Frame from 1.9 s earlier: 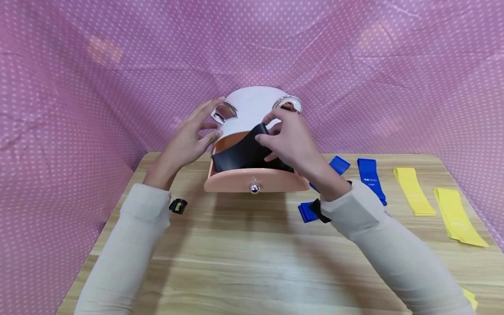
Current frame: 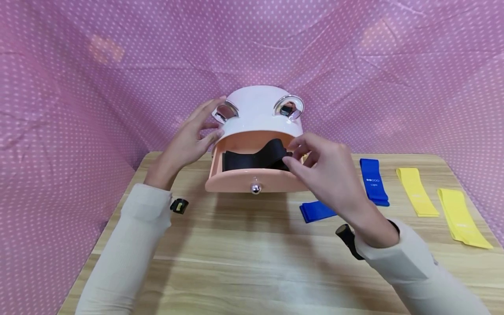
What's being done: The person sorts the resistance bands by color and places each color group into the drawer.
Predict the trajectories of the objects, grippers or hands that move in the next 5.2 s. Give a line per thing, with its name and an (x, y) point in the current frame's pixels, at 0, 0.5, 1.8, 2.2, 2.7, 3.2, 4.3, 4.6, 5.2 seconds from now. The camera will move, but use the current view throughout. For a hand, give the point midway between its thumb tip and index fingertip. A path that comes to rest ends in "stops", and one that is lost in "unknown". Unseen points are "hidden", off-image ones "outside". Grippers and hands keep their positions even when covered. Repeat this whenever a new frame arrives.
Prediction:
peach-pink drawer: (257, 173) (257, 173) (257, 165) (256, 150) (257, 142) stops
yellow drawer: hidden hidden hidden (246, 170) (246, 170) (246, 170) (253, 169) (256, 171) (259, 184)
right hand: (282, 157) (265, 185) (247, 182) (248, 163) (250, 151) (252, 153) (251, 173) (252, 179) (252, 207)

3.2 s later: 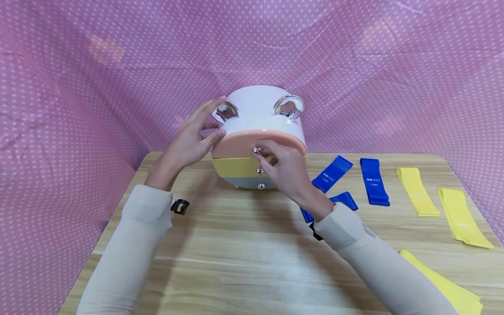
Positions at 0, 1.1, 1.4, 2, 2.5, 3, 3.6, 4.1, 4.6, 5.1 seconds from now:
yellow drawer: (250, 168) (252, 169) (256, 171) (259, 184) stops
right hand: (252, 152) (251, 173) (252, 179) (252, 207) (251, 214) (251, 214) (276, 212) (332, 192) (346, 193) (346, 193)

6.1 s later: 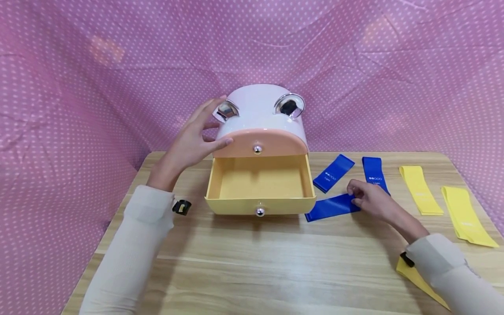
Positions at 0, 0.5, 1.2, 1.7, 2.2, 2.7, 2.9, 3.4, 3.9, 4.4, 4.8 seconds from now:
blue resistance band: (333, 207) (334, 203) (353, 175) (339, 155) (274, 165) (249, 173) (232, 173) (253, 185) (259, 188) stops
right hand: (346, 198) (347, 192) (355, 163) (342, 141) (272, 151) (238, 158) (234, 159) (260, 170) (274, 173) (285, 167) (317, 150)

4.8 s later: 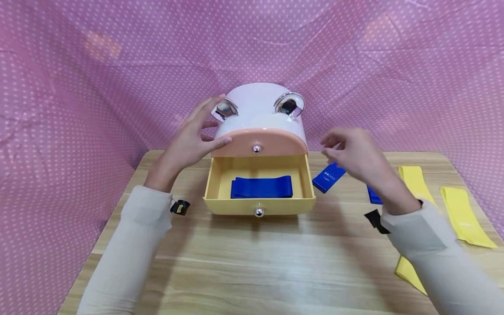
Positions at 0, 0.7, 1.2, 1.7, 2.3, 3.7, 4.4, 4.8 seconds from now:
blue resistance band: (330, 177) (330, 177) (330, 177) (334, 172) (332, 174) (339, 168) (344, 155) (314, 156)
right hand: (317, 150) (339, 151) (339, 153) (339, 155) (339, 159) (340, 153) (351, 132) (324, 129)

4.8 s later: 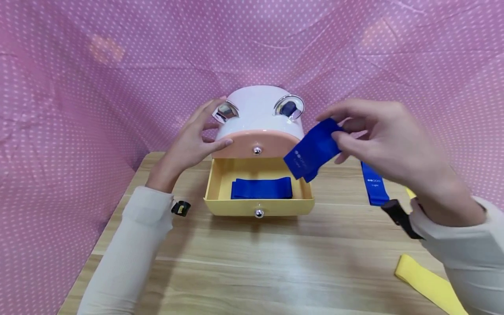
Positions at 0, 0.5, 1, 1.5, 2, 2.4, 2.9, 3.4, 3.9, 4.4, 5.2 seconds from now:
blue resistance band: (313, 151) (271, 169) (237, 173) (239, 181) (250, 184) (253, 186) stops
right hand: (324, 129) (269, 155) (229, 163) (236, 169) (260, 172) (269, 174) (278, 168) (293, 166) (333, 158) (352, 154) (364, 157)

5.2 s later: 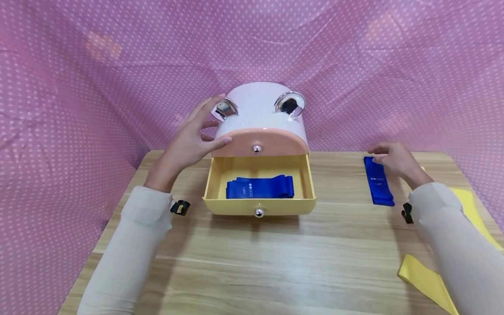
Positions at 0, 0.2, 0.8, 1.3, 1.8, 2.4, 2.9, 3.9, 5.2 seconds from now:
blue resistance band: (378, 181) (376, 180) (376, 181) (374, 182) (376, 176) hidden (358, 169) (270, 173) (264, 187)
right hand: (368, 156) (367, 157) (366, 159) (370, 159) (371, 156) (364, 145) (352, 141) (259, 153) (273, 174)

